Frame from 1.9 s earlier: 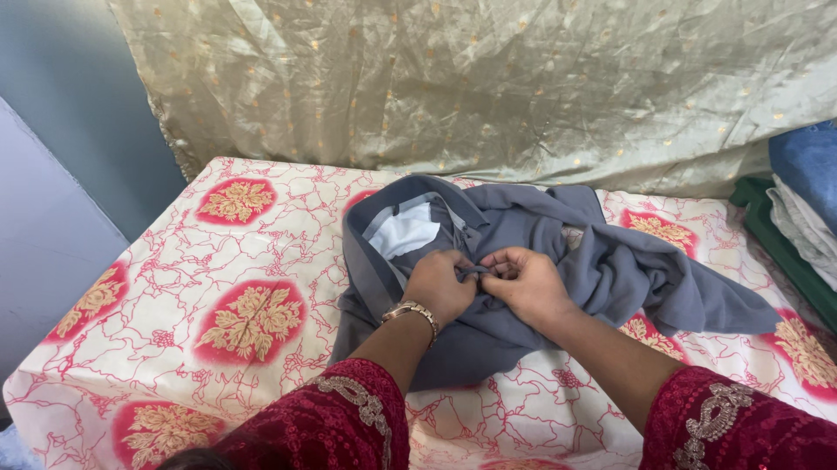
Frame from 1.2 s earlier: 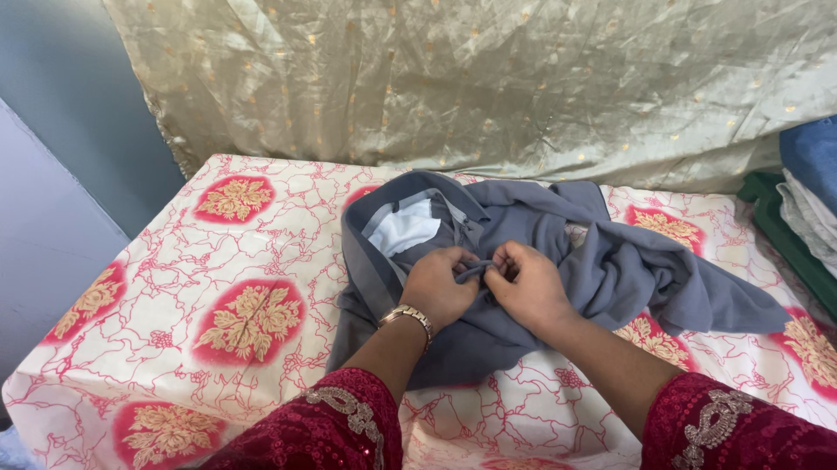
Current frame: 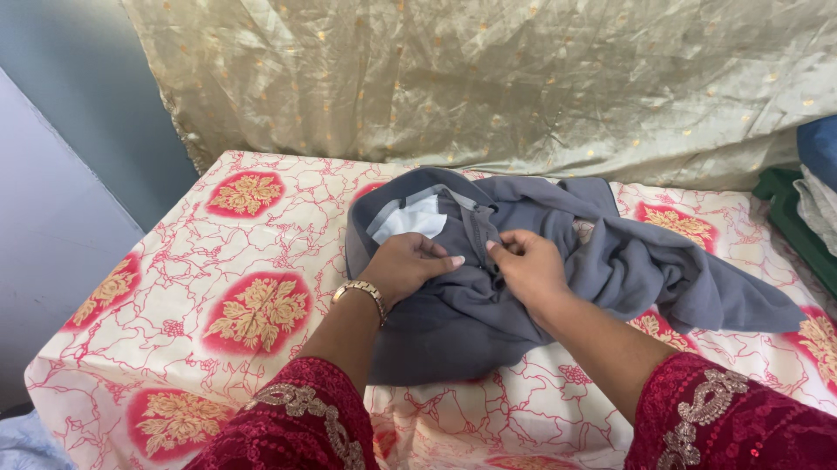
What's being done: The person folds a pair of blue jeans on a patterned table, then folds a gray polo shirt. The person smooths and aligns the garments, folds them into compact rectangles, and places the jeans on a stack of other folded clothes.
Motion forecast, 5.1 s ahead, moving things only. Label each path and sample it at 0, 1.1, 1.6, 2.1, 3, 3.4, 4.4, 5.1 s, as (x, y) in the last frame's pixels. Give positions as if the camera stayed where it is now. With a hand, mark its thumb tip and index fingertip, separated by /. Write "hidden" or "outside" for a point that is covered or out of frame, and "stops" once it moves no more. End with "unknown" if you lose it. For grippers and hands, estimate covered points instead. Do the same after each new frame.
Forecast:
left hand: (456, 264)/(443, 260) (452, 270)/(450, 237) (457, 266)/(460, 253) (468, 277)/(461, 261) (468, 271)/(461, 258) (460, 269)/(456, 250) (422, 275)/(416, 259) (440, 266)/(431, 253)
right hand: (488, 242)/(491, 247) (463, 274)/(471, 253) (465, 270)/(479, 257) (470, 270)/(476, 266) (483, 268)/(483, 255) (475, 272)/(481, 260) (463, 252)/(466, 261) (447, 264)/(453, 260)

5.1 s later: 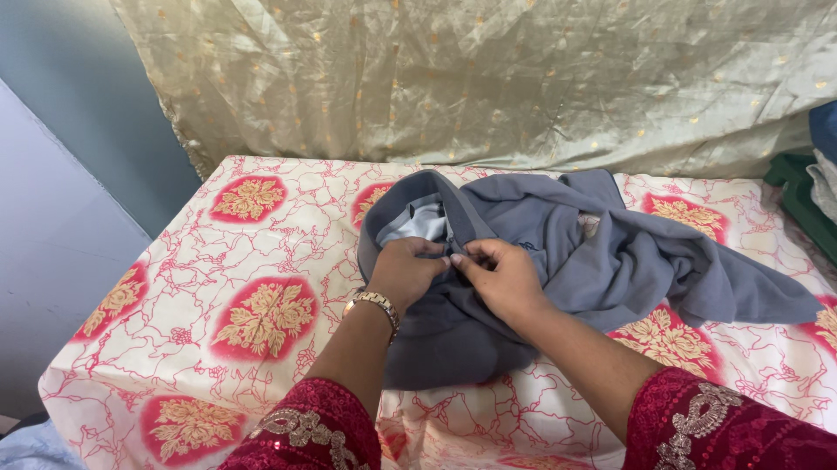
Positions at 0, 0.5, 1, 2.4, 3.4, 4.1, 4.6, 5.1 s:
left hand: (448, 263)/(438, 251) (455, 252)/(451, 258) (475, 238)/(452, 260) (440, 245)/(434, 256) (429, 243)/(416, 238) (438, 245)/(435, 244) (441, 250)/(439, 242) (441, 252)/(443, 239)
right hand: (455, 261)/(461, 257) (452, 266)/(474, 264) (447, 271)/(477, 267) (456, 255)/(463, 250) (454, 258)/(459, 246) (454, 259)/(451, 244) (456, 256)/(461, 248) (457, 254)/(464, 244)

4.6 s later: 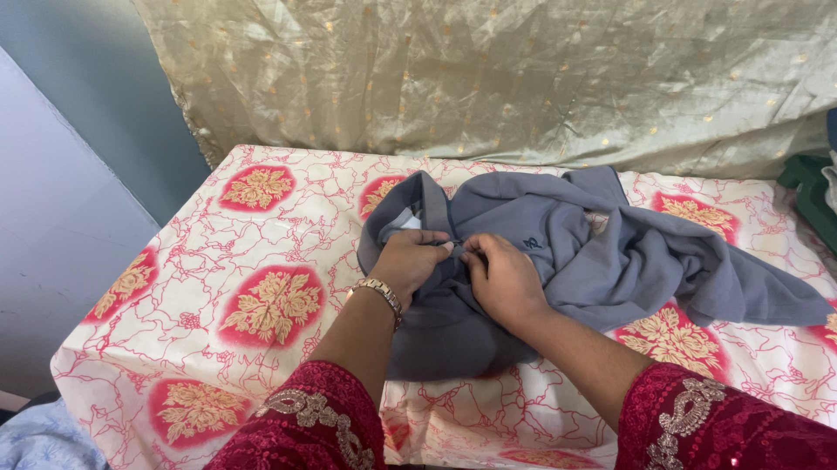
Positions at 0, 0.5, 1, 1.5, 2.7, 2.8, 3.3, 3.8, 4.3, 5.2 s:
gray polo shirt: (577, 256) (575, 256) (578, 256) (579, 255) (580, 257) (578, 257) (557, 266) (553, 262) (522, 218) (521, 219)
left hand: (451, 247)/(449, 240) (451, 250)/(453, 236) (451, 250)/(451, 236) (457, 248)/(457, 230) (467, 249)/(461, 229) (466, 250)/(460, 230) (417, 215)/(384, 191) (355, 195)/(346, 182) (410, 217)/(383, 205) (409, 255)/(388, 229)
right hand: (466, 255)/(471, 247) (467, 252)/(474, 242) (468, 253)/(471, 242) (476, 250)/(483, 238) (473, 241)/(475, 245) (472, 246)/(474, 245) (582, 238)/(580, 205) (622, 241)/(643, 233) (628, 242)/(668, 212) (587, 284)/(623, 229)

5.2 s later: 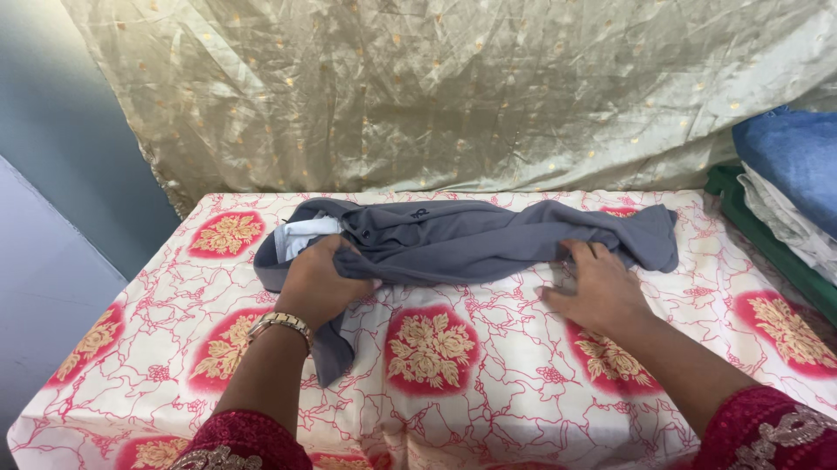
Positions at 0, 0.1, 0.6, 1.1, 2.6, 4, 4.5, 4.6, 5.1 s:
gray polo shirt: (477, 243) (477, 236) (471, 242) (473, 245) (510, 305) (492, 270) (490, 280) (490, 283) (491, 271)
left hand: (377, 285)/(355, 262) (366, 265)/(341, 265) (372, 233)/(362, 249) (374, 276)/(358, 253) (394, 234)/(386, 216) (360, 158)/(338, 136) (352, 217)/(327, 207) (338, 205)/(327, 205) (432, 238)/(410, 203)
right hand: (545, 297)/(570, 243) (549, 285)/(587, 229) (471, 295)/(467, 259) (496, 288)/(501, 256) (611, 240)/(644, 226) (610, 194)/(623, 184) (621, 228)/(647, 226) (632, 224)/(652, 229) (608, 240)/(622, 228)

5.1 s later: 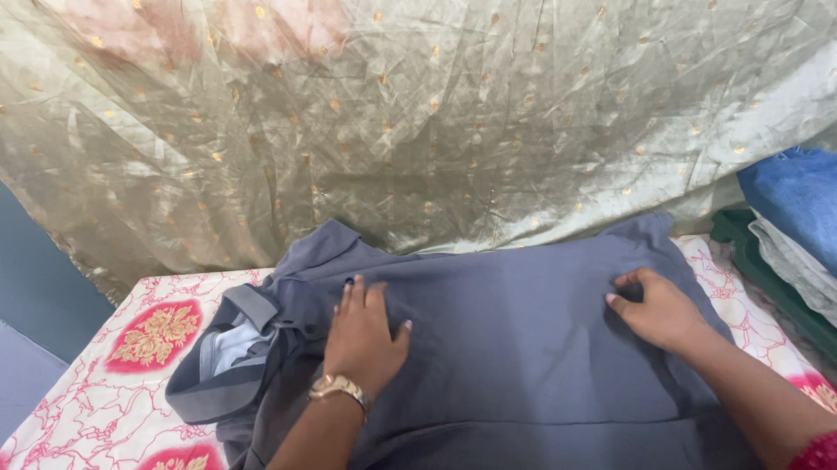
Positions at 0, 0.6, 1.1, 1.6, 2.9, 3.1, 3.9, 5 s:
gray polo shirt: (481, 352) (505, 356) (518, 369) (503, 368) (509, 421) (502, 431) (473, 425) (461, 370)
left hand: (405, 326)/(376, 283) (419, 389)/(388, 346) (326, 407)/(290, 383) (265, 418)/(238, 432) outside outside (263, 388)/(243, 353) (310, 262)/(294, 236)
right hand: (613, 298)/(626, 281) (679, 352)/(718, 327) (725, 405)/(772, 402) (754, 443)/(771, 433) outside outside (479, 462)/outside (513, 242)/(514, 238)

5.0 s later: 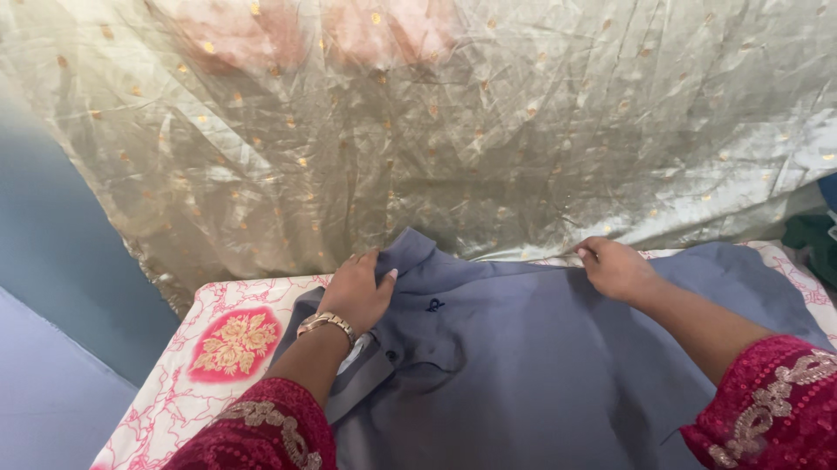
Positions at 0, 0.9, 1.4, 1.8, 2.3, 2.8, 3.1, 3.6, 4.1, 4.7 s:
gray polo shirt: (543, 379) (539, 366) (542, 381) (546, 390) (552, 405) (549, 397) (550, 396) (559, 402) (569, 419) (585, 428)
left hand: (395, 270)/(375, 244) (386, 225)/(359, 220) (364, 277)/(347, 263) (347, 270)/(326, 266) (358, 306)/(318, 271) (291, 328)/(267, 340) (267, 320)/(239, 335) (253, 353)/(250, 378) (299, 421)/(296, 428) (280, 459)/outside
right hand: (582, 252)/(579, 248) (584, 249)/(584, 233) (658, 279)/(653, 260) (713, 280)/(720, 286) (674, 290)/(740, 264) (564, 330)/(595, 290) (564, 330)/(595, 292) (573, 356)/(598, 309) (564, 439)/(567, 387) outside/(606, 441)

